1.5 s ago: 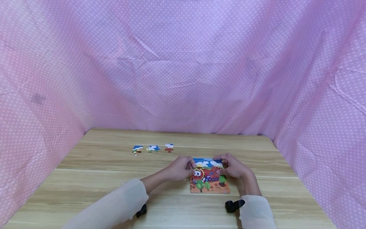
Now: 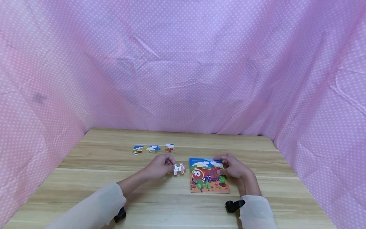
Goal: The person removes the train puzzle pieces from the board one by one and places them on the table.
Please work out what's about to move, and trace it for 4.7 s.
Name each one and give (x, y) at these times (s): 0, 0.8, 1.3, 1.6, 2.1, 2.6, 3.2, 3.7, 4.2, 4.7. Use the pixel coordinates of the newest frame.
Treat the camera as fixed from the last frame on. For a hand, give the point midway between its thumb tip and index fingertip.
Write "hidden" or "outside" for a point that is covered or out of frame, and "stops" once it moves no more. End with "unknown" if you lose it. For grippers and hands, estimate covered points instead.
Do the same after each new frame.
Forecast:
puzzle piece with train face: (179, 169) (161, 164) (147, 160) (142, 158) (136, 157) (135, 165) (138, 168) stops
left hand: (172, 168) (153, 164) (140, 159) (135, 156) (129, 155) (128, 163) (131, 161) (142, 162) (155, 160) (166, 160)

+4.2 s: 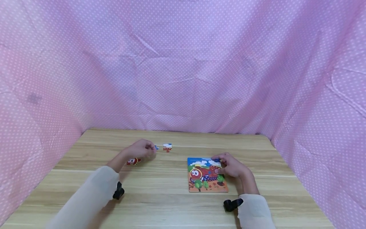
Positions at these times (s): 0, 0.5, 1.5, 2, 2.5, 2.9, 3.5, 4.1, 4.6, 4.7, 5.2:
left hand: (151, 154) (161, 155) (186, 161) (197, 165) (204, 169) (204, 173) (204, 174) (204, 172) (203, 169) (202, 169) (198, 167)

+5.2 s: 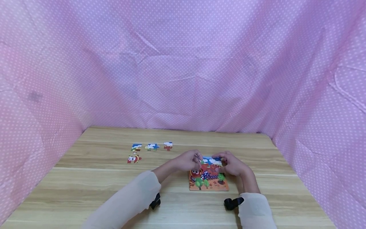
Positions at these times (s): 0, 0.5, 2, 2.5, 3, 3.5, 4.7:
red puzzle piece with purple wheel: (205, 170) (198, 168) (164, 156) (156, 153) (152, 154) (150, 156) (149, 158)
left hand: (199, 166) (191, 164) (157, 151) (148, 149) (146, 149) (146, 152) (149, 152)

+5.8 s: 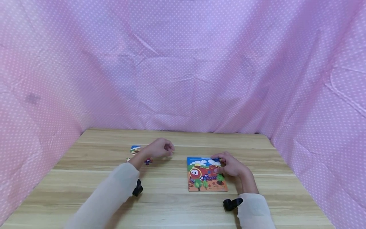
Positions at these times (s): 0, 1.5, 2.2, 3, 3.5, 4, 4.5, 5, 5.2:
left hand: (171, 155) (202, 166) (208, 172) (210, 174) stops

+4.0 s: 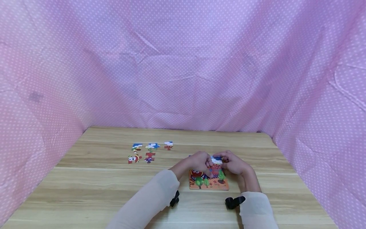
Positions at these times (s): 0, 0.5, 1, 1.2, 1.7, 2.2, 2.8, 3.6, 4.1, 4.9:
red and green puzzle piece: (218, 172) (218, 171) (218, 171) (217, 170) (216, 169) (211, 167) (200, 161) (186, 157) (178, 156) (167, 158)
left hand: (211, 173) (211, 173) (212, 173) (212, 172) (211, 171) (205, 167) (195, 161) (181, 158) (172, 157) (160, 157)

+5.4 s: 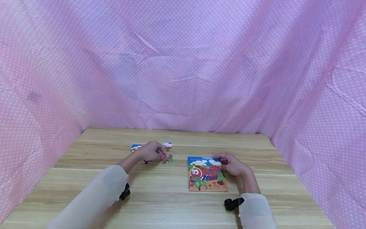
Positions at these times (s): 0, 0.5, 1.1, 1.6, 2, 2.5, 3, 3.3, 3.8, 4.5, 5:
left hand: (160, 158) (162, 158) (165, 158) (174, 161) (182, 168) (193, 178) (196, 183) stops
right hand: (216, 164) (216, 164) (217, 164) (217, 164) (217, 163) (216, 163) (216, 163) (216, 163) (216, 163) (211, 164) (209, 179)

